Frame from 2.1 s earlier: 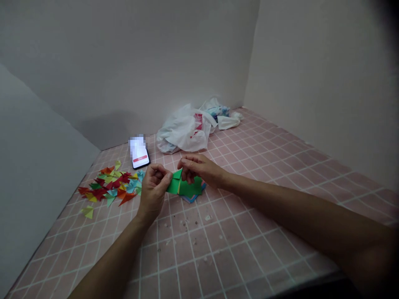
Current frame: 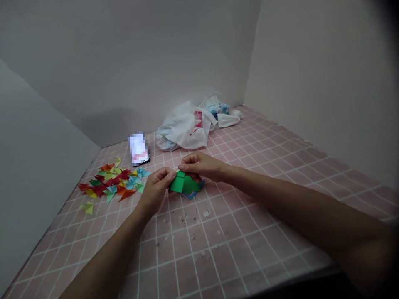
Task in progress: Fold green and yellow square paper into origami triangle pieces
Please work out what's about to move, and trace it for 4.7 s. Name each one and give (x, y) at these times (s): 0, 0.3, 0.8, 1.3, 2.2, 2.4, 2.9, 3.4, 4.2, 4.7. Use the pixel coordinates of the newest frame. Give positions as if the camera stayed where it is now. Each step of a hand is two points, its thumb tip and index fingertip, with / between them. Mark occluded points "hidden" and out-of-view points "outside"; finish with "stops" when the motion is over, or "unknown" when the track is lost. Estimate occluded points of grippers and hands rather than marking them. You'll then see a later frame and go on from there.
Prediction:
folded green origami paper: (178, 182) (179, 181) (170, 177) (187, 172) (193, 185) (193, 185) (193, 185) (192, 185) (194, 187) (194, 187)
left hand: (178, 172)/(174, 183) (179, 172)/(174, 183) (167, 166)/(166, 177) (185, 176)/(180, 180) (190, 184)/(189, 187) (189, 183)/(189, 187) (190, 180)/(190, 189) (188, 180)/(186, 189) (192, 181)/(191, 190) (194, 182)/(193, 192)
right hand: (175, 171)/(189, 173) (174, 169)/(190, 171) (175, 168)/(179, 174) (187, 180)/(191, 183) (198, 182)/(194, 183) (200, 182)/(197, 185) (199, 182)/(197, 180) (197, 172)/(194, 179) (193, 178)/(202, 187) (193, 179)/(202, 187)

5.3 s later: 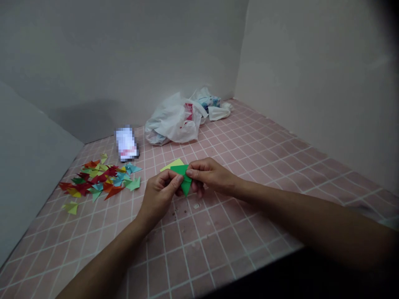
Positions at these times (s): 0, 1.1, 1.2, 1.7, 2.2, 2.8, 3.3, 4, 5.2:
folded green origami paper: (185, 180) (184, 172) (183, 171) (184, 172) (182, 172) (181, 177) stops
left hand: (185, 176)/(182, 186) (182, 173)/(181, 179) (186, 175)/(185, 181) (187, 178)/(185, 185) (181, 174)/(177, 176) (183, 176)/(184, 176) (184, 177)/(184, 178) stops
right hand: (180, 173)/(191, 182) (184, 173)/(191, 179) (184, 172)/(192, 179) (185, 172)/(193, 179) (186, 174)/(195, 182) (184, 184)/(187, 187) (184, 184)/(188, 187) (182, 180)/(186, 186) (184, 179)/(188, 187)

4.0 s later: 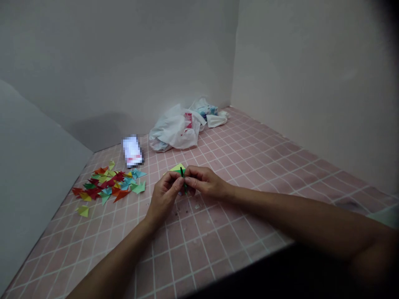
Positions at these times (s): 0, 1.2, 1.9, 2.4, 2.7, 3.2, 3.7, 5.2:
folded green origami paper: (183, 179) (184, 180) (184, 180) (185, 181) (184, 180) (183, 176) (183, 180) (189, 186)
right hand: (183, 181)/(186, 187) (185, 181)/(188, 188) (185, 180)/(187, 187) (185, 181)/(188, 189) (185, 180)/(188, 187) (181, 183)/(189, 182) (190, 183)/(190, 186) (191, 185)/(186, 182)

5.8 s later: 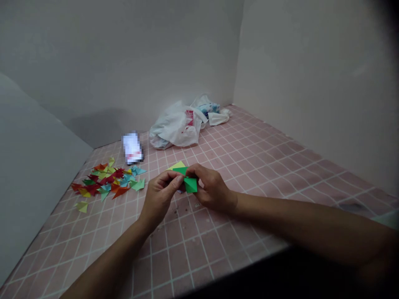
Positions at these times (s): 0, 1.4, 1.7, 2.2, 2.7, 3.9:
folded green origami paper: (189, 184) (185, 178) (185, 179) (180, 169) stops
left hand: (183, 177)/(183, 180) (183, 177)/(182, 183) (184, 178)/(182, 183) (173, 171)/(173, 173) (183, 178)/(180, 175) (179, 178)/(178, 175)
right hand: (189, 182)/(187, 181) (186, 179)/(185, 180) (187, 180)/(185, 176) (187, 170)/(186, 167) (186, 176)/(187, 174) (187, 174)/(185, 175)

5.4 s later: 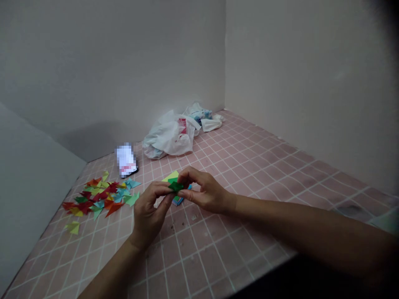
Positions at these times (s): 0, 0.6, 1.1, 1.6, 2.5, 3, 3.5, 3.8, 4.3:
left hand: (171, 194)/(173, 193) (176, 192)/(174, 187) (176, 191)/(173, 187) (176, 192)/(172, 187) (175, 192)/(172, 187) (169, 187)/(171, 186) (169, 187)/(170, 185) (174, 190)/(174, 189) (172, 189)/(171, 188)
right hand: (178, 195)/(180, 187) (178, 190)/(182, 192) (180, 186)/(182, 191) (180, 186)/(180, 192) (182, 185)/(181, 190) (179, 186)/(179, 189) (178, 190)/(177, 191) (179, 188)/(180, 193) (176, 194)/(176, 192)

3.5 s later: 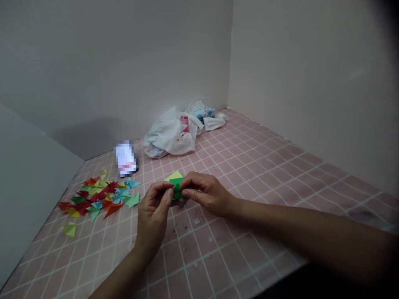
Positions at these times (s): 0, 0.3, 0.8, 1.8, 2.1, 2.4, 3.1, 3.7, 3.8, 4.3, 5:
folded green origami paper: (177, 192) (180, 196) (177, 196) (181, 195) (180, 196) (179, 197) (180, 198) (181, 197) (181, 197) (182, 198) (182, 200)
left hand: (173, 189)/(173, 187) (178, 192)/(177, 191) (176, 191)/(174, 190) (178, 193)/(176, 189) (179, 192)/(177, 191) (177, 193)/(176, 193) (178, 193)/(174, 194) (179, 194)/(176, 193) (180, 194)/(176, 193) (182, 194)/(179, 188) (183, 197)/(178, 183)
right hand: (182, 192)/(181, 194) (183, 191)/(184, 195) (180, 198)/(179, 194) (184, 193)/(184, 196) (183, 193)/(183, 195) (182, 195)/(183, 197) (181, 193)/(184, 199) (183, 193)/(185, 198) (183, 193)/(186, 198) (185, 194)/(188, 200) (184, 196)/(190, 201)

